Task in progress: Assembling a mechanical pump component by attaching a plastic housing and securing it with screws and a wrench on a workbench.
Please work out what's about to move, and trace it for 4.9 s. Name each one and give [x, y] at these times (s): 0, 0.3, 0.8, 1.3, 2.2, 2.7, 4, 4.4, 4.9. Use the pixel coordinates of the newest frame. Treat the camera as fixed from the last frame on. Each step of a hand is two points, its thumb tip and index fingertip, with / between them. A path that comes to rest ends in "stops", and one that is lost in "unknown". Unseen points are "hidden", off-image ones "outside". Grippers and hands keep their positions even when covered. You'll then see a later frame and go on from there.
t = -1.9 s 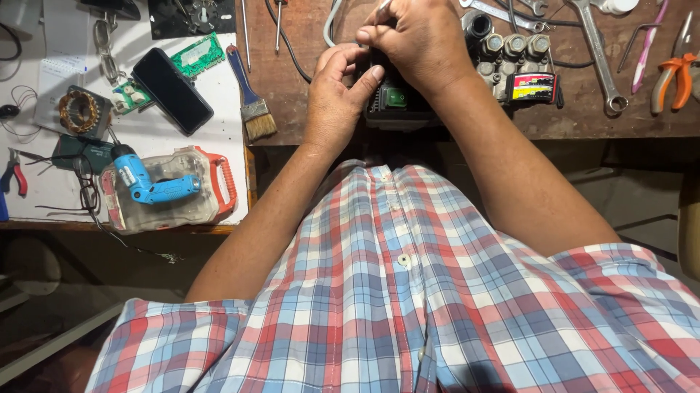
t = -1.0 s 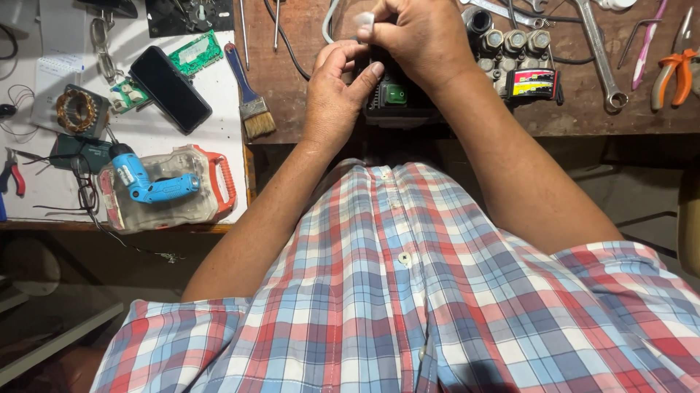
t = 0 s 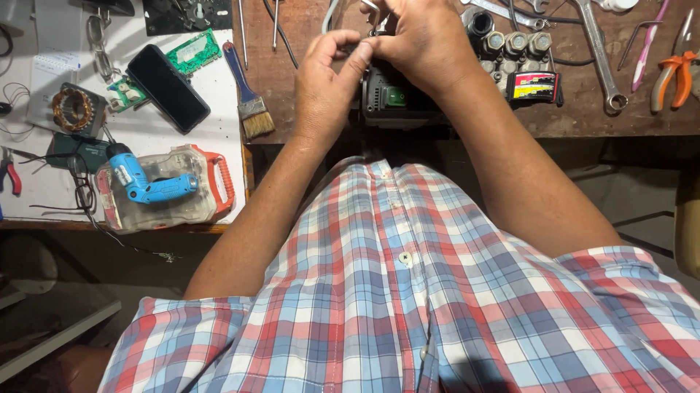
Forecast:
silver L-shaped hex key: [374, 10] [374, 11] hidden hidden hidden [386, 29] [370, 34] stops
pump with black housing and white capacitor: [418, 93] [418, 93] [418, 93] [418, 93] [418, 93] [418, 93] [417, 67] stops
left hand: [368, 49]/[362, 39] [385, 28]/[380, 27] [383, 31]/[372, 39] [383, 37]/[387, 33] [381, 37]/[383, 38] [381, 30]/[392, 18] [358, 39]/[352, 55] [372, 43]/[356, 47] [370, 46]/[361, 43]
right hand: [359, 44]/[375, 25] [405, 35]/[379, 15] [376, 13]/[346, 2] [355, 19]/[388, 3] [387, 22]/[425, 54] [383, 11]/[404, 57] [385, 67]/[394, 70] stops

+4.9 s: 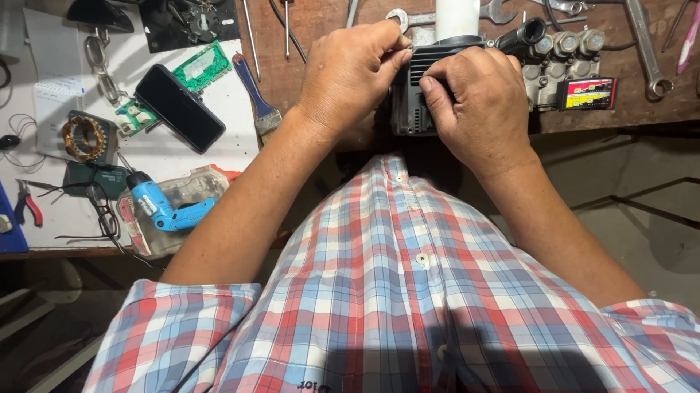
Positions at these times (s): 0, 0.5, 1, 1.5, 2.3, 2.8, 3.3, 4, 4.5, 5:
silver L-shaped hex key: [409, 46] [408, 44] [383, 27] outside [442, 7] [432, 15] [461, 150] [496, 124] [490, 111] [484, 119]
pump with black housing and white capacitor: [454, 71] [452, 65] [455, 61] [460, 63] [461, 64] [453, 71] [477, 78] [479, 76] [464, 73] [456, 75]
left hand: [407, 54]/[396, 52] [373, 44]/[390, 51] [389, 31]/[383, 49] [414, 26]/[402, 36] [438, 28]/[417, 30] [436, 18]/[420, 30] [451, 160]/[436, 153] [435, 84]/[431, 38] [430, 79]/[428, 35] [435, 78]/[427, 34]
right hand: [427, 78]/[433, 81] [427, 77]/[435, 85] [428, 73]/[436, 82] [426, 76]/[435, 81] [430, 75]/[441, 79] [457, 61]/[455, 57] [471, 154]/[480, 146] [503, 131]/[502, 121] [495, 115]/[497, 112] [492, 115]/[493, 119]

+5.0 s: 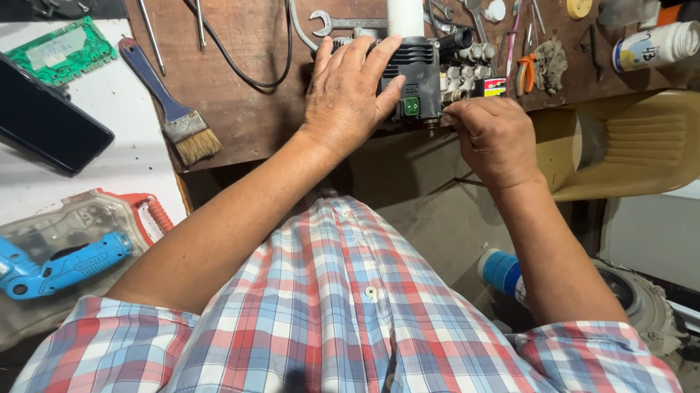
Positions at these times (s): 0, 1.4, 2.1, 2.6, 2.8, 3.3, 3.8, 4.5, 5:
left hand: [400, 79]/[394, 39] [398, 80]/[397, 38] [397, 81]/[397, 39] [425, 123]/[411, 39] [424, 125]/[411, 41] [412, 129]/[411, 42] stops
right hand: [450, 111]/[450, 114] [430, 65]/[476, 19] [471, 82]/[467, 63] [452, 119]/[478, 96] [451, 117]/[482, 133] [447, 129]/[443, 171] [442, 134]/[433, 153] [449, 125]/[433, 135] [450, 123]/[438, 131]

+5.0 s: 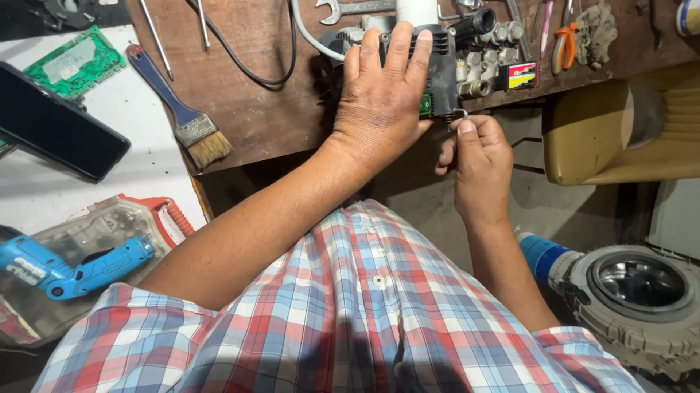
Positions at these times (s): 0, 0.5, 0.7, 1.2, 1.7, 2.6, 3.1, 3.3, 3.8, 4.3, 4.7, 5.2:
silver L-shaped hex key: [463, 114] [465, 111] [464, 112] [463, 111] [463, 110] [462, 112] [461, 114] [461, 115] [464, 73] outside [452, 14] hidden
pump with black housing and white capacitor: [444, 68] [445, 68] [445, 68] [445, 69] [445, 70] [445, 72] [443, 73] [444, 72] [455, 45] [478, 49] [463, 51] [463, 53]
left hand: [430, 123]/[425, 34] [429, 122]/[425, 34] [428, 121]/[424, 34] [428, 121]/[423, 35] [429, 119]/[423, 33] [429, 120]/[425, 30] [429, 119]/[423, 30] [429, 119]/[421, 33] [465, 84]/[458, 69] [452, 68]/[446, 56] [439, 87]/[431, 65] [442, 78]/[403, 53]
right hand: [466, 120]/[453, 129] [473, 120]/[467, 127] [476, 117]/[466, 117] [483, 111]/[473, 111] [478, 116]/[470, 117] [470, 122]/[464, 126] [467, 119]/[455, 135] [466, 119]/[452, 127] [471, 95]/[458, 94] outside [460, 14]/[448, 15] [456, 12]/[445, 20]

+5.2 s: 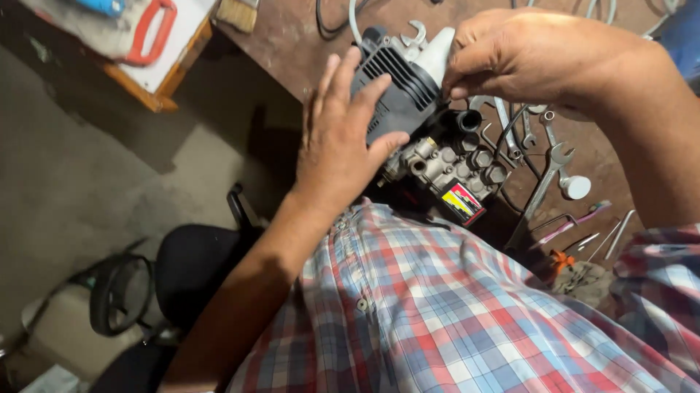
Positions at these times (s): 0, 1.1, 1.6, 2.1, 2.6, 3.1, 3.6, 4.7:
silver L-shaped hex key: hidden [449, 91] [465, 85] [468, 66] [429, 89] [432, 101] [440, 107] hidden
pump with black housing and white capacitor: [416, 118] [422, 118] [446, 111] stops
left hand: [403, 138]/[389, 81] [407, 130]/[389, 73] [452, 100]/[439, 93] [463, 95]/[455, 90] [442, 107]/[442, 139] [427, 114]/[410, 138] [439, 115]/[423, 141] [433, 119]/[428, 133]
right hand: [455, 101]/[443, 98] [455, 93]/[471, 91] [485, 77]/[484, 82] [474, 43]/[486, 57] [455, 153]/[455, 135] [468, 99]/[445, 93] [467, 99]/[444, 97] [443, 99]/[441, 100]

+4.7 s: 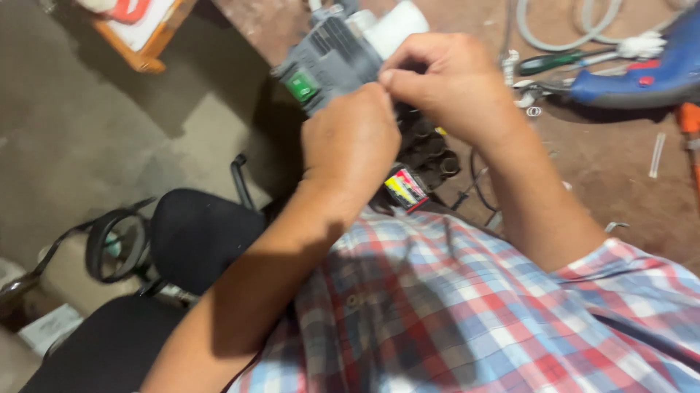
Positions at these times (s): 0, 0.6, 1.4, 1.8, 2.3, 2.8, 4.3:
silver L-shaped hex key: hidden [385, 94] [370, 86] [381, 73] [403, 62] [397, 59] [441, 61]
pump with black housing and white capacitor: [361, 87] [361, 87] [363, 99] [367, 107] [370, 108] [359, 82] [343, 63]
left hand: [379, 102]/[380, 116] [375, 104]/[370, 98] [363, 101]/[325, 23] [366, 78]/[344, 6] [405, 46]/[350, 8] [389, 42]/[432, 2] [461, 45]/[447, 30]
right hand: [388, 81]/[387, 82] [395, 79]/[393, 85] [394, 83]/[393, 61] [402, 92]/[394, 68] [409, 90]/[398, 71] [409, 101]/[409, 84] [393, 99]/[424, 69]

